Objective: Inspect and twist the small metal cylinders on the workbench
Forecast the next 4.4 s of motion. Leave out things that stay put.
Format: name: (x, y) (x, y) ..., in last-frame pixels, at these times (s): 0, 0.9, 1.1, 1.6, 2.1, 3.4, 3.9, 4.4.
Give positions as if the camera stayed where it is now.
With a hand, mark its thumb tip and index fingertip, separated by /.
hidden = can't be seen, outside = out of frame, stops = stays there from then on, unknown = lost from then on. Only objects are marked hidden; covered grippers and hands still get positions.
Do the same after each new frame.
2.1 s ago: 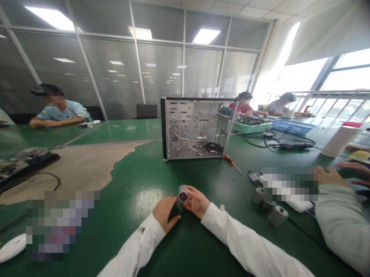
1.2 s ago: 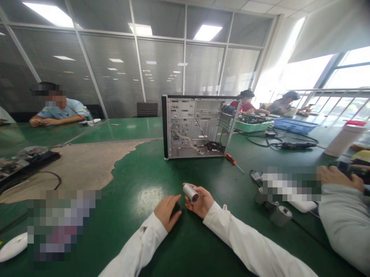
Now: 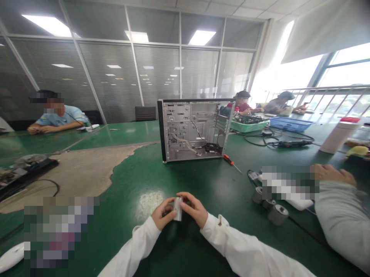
large silver metal cylinder: (177, 209) (175, 206) (177, 206) (177, 205) (174, 201) stops
tiny dark metal insert: hidden hidden hidden hidden hidden hidden (181, 195) (185, 201)
left hand: (176, 212)/(177, 200) (171, 201)/(175, 197) (173, 203)/(175, 198) (174, 204)/(175, 197) (177, 210)/(175, 197) stops
right hand: (181, 206)/(178, 195) (178, 220)/(175, 198) (178, 221)/(175, 201) (178, 220)/(179, 195) (183, 221)/(180, 190) (180, 218)/(170, 201) (188, 213)/(179, 199) (198, 214)/(190, 207)

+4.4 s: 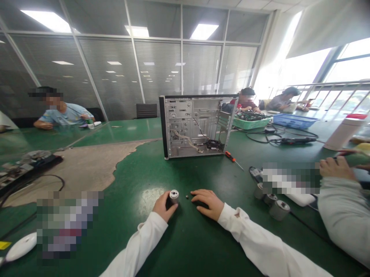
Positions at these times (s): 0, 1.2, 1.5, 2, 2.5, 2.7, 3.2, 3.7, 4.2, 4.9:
large silver metal cylinder: (174, 197) (186, 209) (195, 217) (213, 229) (298, 223) (294, 218) stops
tiny dark metal insert: (187, 196) (187, 196) (187, 196) (187, 196) (187, 196) (187, 196) (236, 201) (300, 207) (298, 208) hidden
left hand: (176, 204)/(174, 194) (185, 220)/(185, 210) (186, 220)/(189, 207) (196, 237)/(200, 226) (192, 229)/(198, 224) (192, 229)/(197, 223) (192, 229)/(197, 224) (191, 226)/(197, 222) stops
right hand: (199, 209)/(191, 202) (192, 220)/(185, 200) (211, 231)/(203, 209) (217, 240)/(211, 221) (301, 235)/(312, 220) (275, 230)/(277, 212) (188, 204)/(184, 204) (296, 209)/(298, 206) (300, 209)/(303, 208) (270, 197)/(268, 184)

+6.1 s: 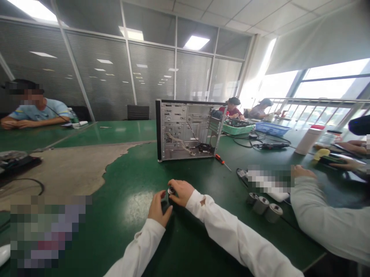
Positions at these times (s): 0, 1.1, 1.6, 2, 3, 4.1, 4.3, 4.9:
silver metal cylinder: (172, 194) (169, 193) (168, 193) (169, 195) (285, 231) (287, 222) stops
tiny dark metal insert: hidden hidden hidden (184, 192) (184, 192) (266, 203) (285, 205) (288, 212)
left hand: (169, 206)/(166, 192) (172, 199)/(169, 189) (168, 200)/(166, 191) (163, 204)/(163, 193) (174, 213)/(176, 200) (173, 215)/(175, 203) stops
right hand: (172, 196)/(169, 185) (173, 189)/(171, 188) (184, 193)/(183, 192) (193, 196)/(188, 191) (273, 233)/(276, 217) (228, 205)/(222, 201) (283, 209)/(282, 203) (291, 214)/(291, 214)

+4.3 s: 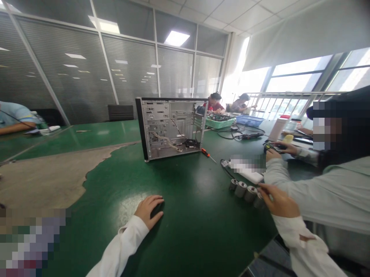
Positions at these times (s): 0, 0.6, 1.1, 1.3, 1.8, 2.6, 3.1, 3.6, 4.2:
short silver metal cylinder: (233, 185) (233, 185) (233, 185) (234, 184) (197, 182) (156, 198) stops
left hand: (162, 212)/(164, 202) (162, 212)/(164, 202) (162, 212)/(164, 203) (162, 213)/(164, 203) (160, 213)/(161, 197) (153, 207)/(153, 195) (145, 210)/(148, 196) (152, 206)/(150, 196) (151, 206)/(150, 195)
right hand: (258, 191)/(257, 186) (264, 194)/(265, 194) (254, 193)/(253, 184) (235, 186)/(232, 178) (197, 187)/(192, 179) (165, 205)/(161, 187) (171, 197)/(165, 191) (157, 195)/(154, 193) (173, 195)/(170, 189)

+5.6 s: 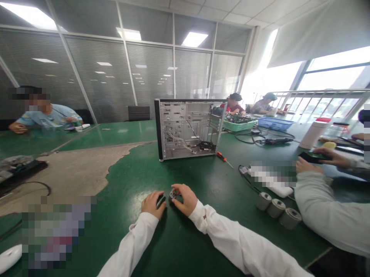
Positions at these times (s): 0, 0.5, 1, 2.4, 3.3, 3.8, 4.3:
short silver metal cylinder: (173, 195) (307, 227) (266, 199) (247, 185) stops
right hand: (176, 201)/(172, 187) (300, 230)/(310, 215) (270, 206)/(271, 193) (185, 197)/(180, 198) (252, 177)/(248, 176) (251, 179)/(248, 177) (264, 200)/(257, 189)

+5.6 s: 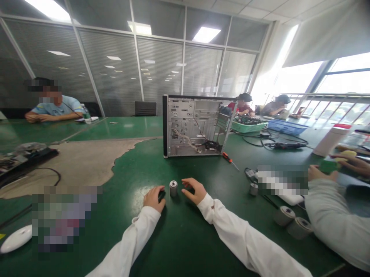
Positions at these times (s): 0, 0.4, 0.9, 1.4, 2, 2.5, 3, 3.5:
medium silver metal cylinder: (173, 189) (173, 189) (173, 189) (173, 189) (173, 188) (217, 202) (241, 199) (264, 196)
right hand: (184, 192)/(182, 181) (175, 184)/(173, 182) (188, 188)/(187, 186) (200, 189)/(196, 183) (177, 191)/(175, 179) (217, 205)/(212, 196) (251, 190)/(250, 182) (192, 191)/(186, 192)

